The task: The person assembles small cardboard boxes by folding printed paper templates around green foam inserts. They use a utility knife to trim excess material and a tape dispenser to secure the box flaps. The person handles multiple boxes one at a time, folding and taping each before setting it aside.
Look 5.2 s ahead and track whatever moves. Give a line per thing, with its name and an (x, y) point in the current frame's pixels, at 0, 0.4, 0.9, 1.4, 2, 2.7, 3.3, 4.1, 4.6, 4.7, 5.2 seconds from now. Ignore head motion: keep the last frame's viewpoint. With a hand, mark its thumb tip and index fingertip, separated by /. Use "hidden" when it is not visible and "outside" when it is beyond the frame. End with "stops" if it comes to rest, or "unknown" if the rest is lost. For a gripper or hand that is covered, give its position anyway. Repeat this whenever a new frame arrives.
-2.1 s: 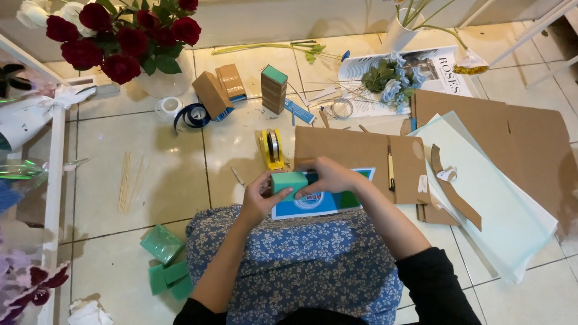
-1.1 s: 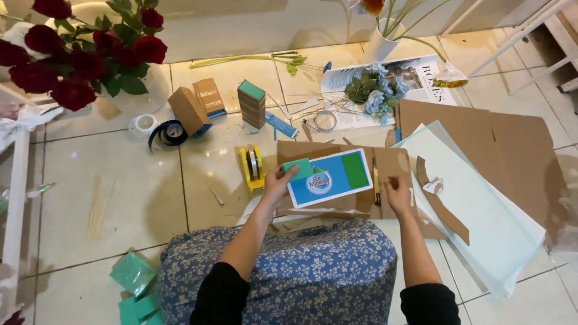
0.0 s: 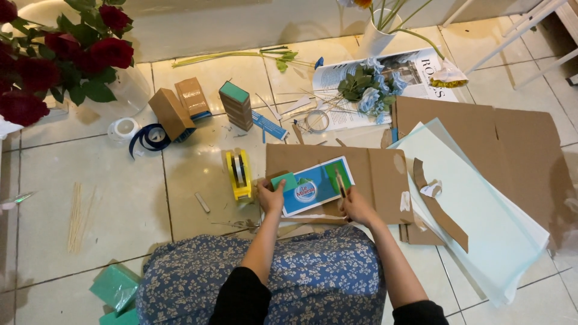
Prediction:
utility knife: (340, 183) (311, 179) (308, 182) (305, 183) (302, 185) (302, 185) (301, 184) (303, 189) (305, 192) stops
left hand: (285, 180)/(267, 182) (283, 181)/(271, 178) (283, 178)/(266, 179) (284, 180)/(266, 180) (282, 179)/(273, 171) (283, 180)/(286, 178) stops
right hand: (345, 198)/(345, 197) (317, 203)/(317, 185) (309, 210)/(307, 187) (308, 209)/(303, 190) (307, 208)/(302, 188) (307, 207)/(303, 189) (307, 208)/(303, 188) (309, 208)/(304, 190) (313, 213)/(308, 195) stops

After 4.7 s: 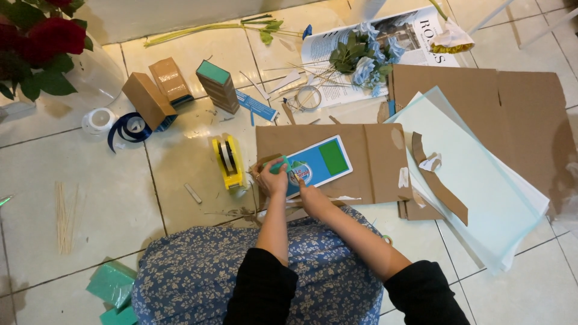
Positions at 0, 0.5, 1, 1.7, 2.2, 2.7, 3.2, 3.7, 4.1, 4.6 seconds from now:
green foam block: (280, 165) (280, 165) (279, 165) (279, 165) (278, 165) (279, 165) (279, 165) (274, 188) (266, 205) (255, 224)
blue and green printed cardboard piece: (314, 166) (314, 166) (314, 166) (314, 166) (314, 166) (314, 166) (314, 166) (314, 166) (301, 171) (312, 177)
utility knife: (298, 180) (298, 181) (300, 183) (300, 187) (301, 195) (305, 201) (308, 196) (372, 174) (363, 207) (363, 207)
left hand: (286, 165)/(281, 159) (285, 165)/(280, 161) (286, 165)/(280, 160) (285, 165)/(280, 159) (285, 164)/(281, 160) (285, 165)/(280, 160) (286, 165)/(280, 160) (276, 197)/(269, 188) (263, 206)/(255, 194) (273, 197)/(267, 176)
right hand: (308, 200)/(301, 181) (309, 201)/(303, 183) (309, 202)/(304, 185) (310, 207)/(307, 193) (312, 214)/(310, 202) (315, 218)/(312, 205) (320, 219)/(316, 205) (373, 186)/(384, 171) (324, 176)/(346, 154) (366, 171)/(366, 164)

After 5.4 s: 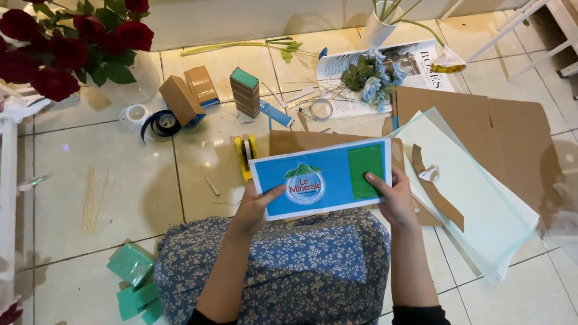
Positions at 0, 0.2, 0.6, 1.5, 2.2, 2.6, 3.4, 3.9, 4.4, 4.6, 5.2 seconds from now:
blue and green printed cardboard piece: (322, 178) (316, 168) (336, 183) (336, 214) (307, 236) (346, 219) (300, 234) (330, 187) (355, 186) stops
cardboard-wrapped foam box: (182, 100) (182, 100) (182, 100) (182, 100) (182, 100) (182, 100) (182, 100) (182, 100) (183, 105) (189, 106) (179, 120)
left hand: (288, 190)/(278, 167) (286, 184)/(272, 165) (301, 195)/(290, 179) (301, 201)/(296, 184) (284, 209)/(267, 186) (287, 215)/(303, 207) (271, 249)/(277, 243) (192, 151)/(186, 143) (200, 111)/(176, 124) (202, 123)/(181, 119) (203, 133)/(172, 131)
right hand: (360, 176)/(369, 164) (343, 190)/(348, 184) (308, 204)/(315, 192) (316, 214)/(312, 207) (299, 252)/(301, 236) (335, 229)/(348, 206) (305, 252)/(300, 229) (329, 201)/(328, 201) (357, 194)/(354, 194) stops

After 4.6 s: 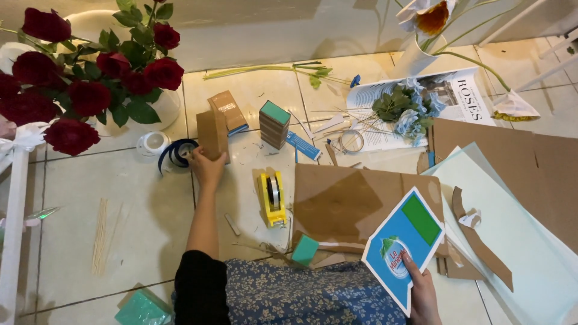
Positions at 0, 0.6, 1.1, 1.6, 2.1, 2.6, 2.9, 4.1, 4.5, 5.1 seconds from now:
green foam block: (304, 250) (304, 250) (304, 250) (304, 250) (304, 250) (304, 250) (304, 250) (321, 252) (330, 290) (325, 301)
blue and green printed cardboard piece: (405, 247) (405, 248) (404, 246) (405, 242) (403, 242) (391, 240) (363, 226) (259, 245) (319, 250) (323, 274)
cardboard-wrapped foam box: (212, 135) (201, 153) stops
short cardboard-wrapped foam box: (229, 112) (229, 112) (229, 112) (225, 106) (228, 116) (238, 130) (240, 125) stops
left hand: (225, 154)/(202, 148) (226, 166)/(192, 162) (247, 168)/(247, 162) (254, 111)/(207, 105) (250, 125)/(220, 126) (252, 146)/(220, 142) (301, 222)/(288, 197) (245, 280)/(242, 260) (295, 296)/(287, 267) (299, 323)/(292, 280)
right hand: (404, 255)/(398, 252) (405, 254)/(398, 251) (405, 253)/(399, 251) (405, 253)/(400, 253) (406, 253)/(400, 253) (394, 252)/(390, 245) (343, 250)/(357, 228) (310, 277)/(333, 240) (300, 311)/(348, 273) outside/(334, 292)

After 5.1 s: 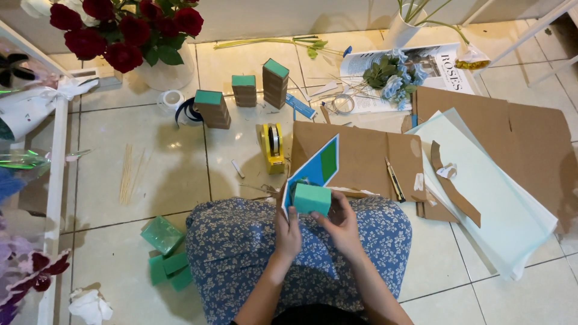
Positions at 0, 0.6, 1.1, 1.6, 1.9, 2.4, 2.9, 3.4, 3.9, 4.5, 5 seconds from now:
green foam block: (312, 200) (316, 209) (309, 211) (313, 212) (311, 213) (312, 216) (311, 217) (307, 230) stops
blue and green printed cardboard piece: (311, 172) (326, 180) (329, 181) (338, 187) (335, 184) (336, 185) (333, 187) (338, 202) (337, 203) (323, 187) (325, 187)
left hand: (291, 204)/(287, 181) (292, 216)/(293, 192) (293, 222)/(295, 193) (297, 226)/(303, 196) (296, 224)/(307, 195) (300, 235)/(305, 194) (299, 234)/(303, 195) (311, 261)/(304, 205) (315, 267)/(309, 204) (311, 265)/(303, 196) (305, 278)/(306, 195)
right hand: (307, 217)/(320, 191) (315, 227)/(333, 204) (305, 235)/(319, 211) (309, 229)/(328, 204) (308, 232)/(327, 206) (309, 238)/(325, 208) (308, 239)/(322, 212) (315, 257)/(316, 221) (315, 254)/(320, 223) stops

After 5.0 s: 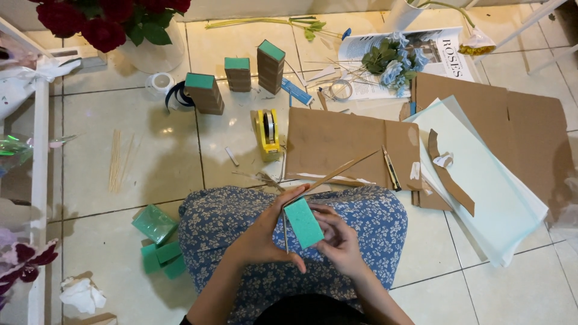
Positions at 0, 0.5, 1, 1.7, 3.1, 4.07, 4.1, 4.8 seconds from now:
green foam block: (303, 223) (292, 216) (295, 218) (322, 227) (308, 242) (302, 246) (302, 245) (284, 216)
blue and green printed cardboard piece: (323, 180) (323, 201) (318, 244) (307, 212) (317, 199) (327, 218) (327, 218) (323, 198)
left hand: (302, 273)/(303, 187) (282, 220)/(295, 192) (267, 208)/(294, 199) (274, 226)/(275, 196) (312, 281)/(299, 203) (318, 265)/(307, 221) (318, 264)/(306, 221) (309, 238)/(285, 199)
right hand: (313, 242)/(315, 217) (292, 242)/(303, 202) (297, 236)/(297, 209) (332, 239)/(326, 207) (311, 256)/(304, 233) (304, 261)/(298, 237) (304, 261)/(298, 237) (355, 202)/(382, 173)

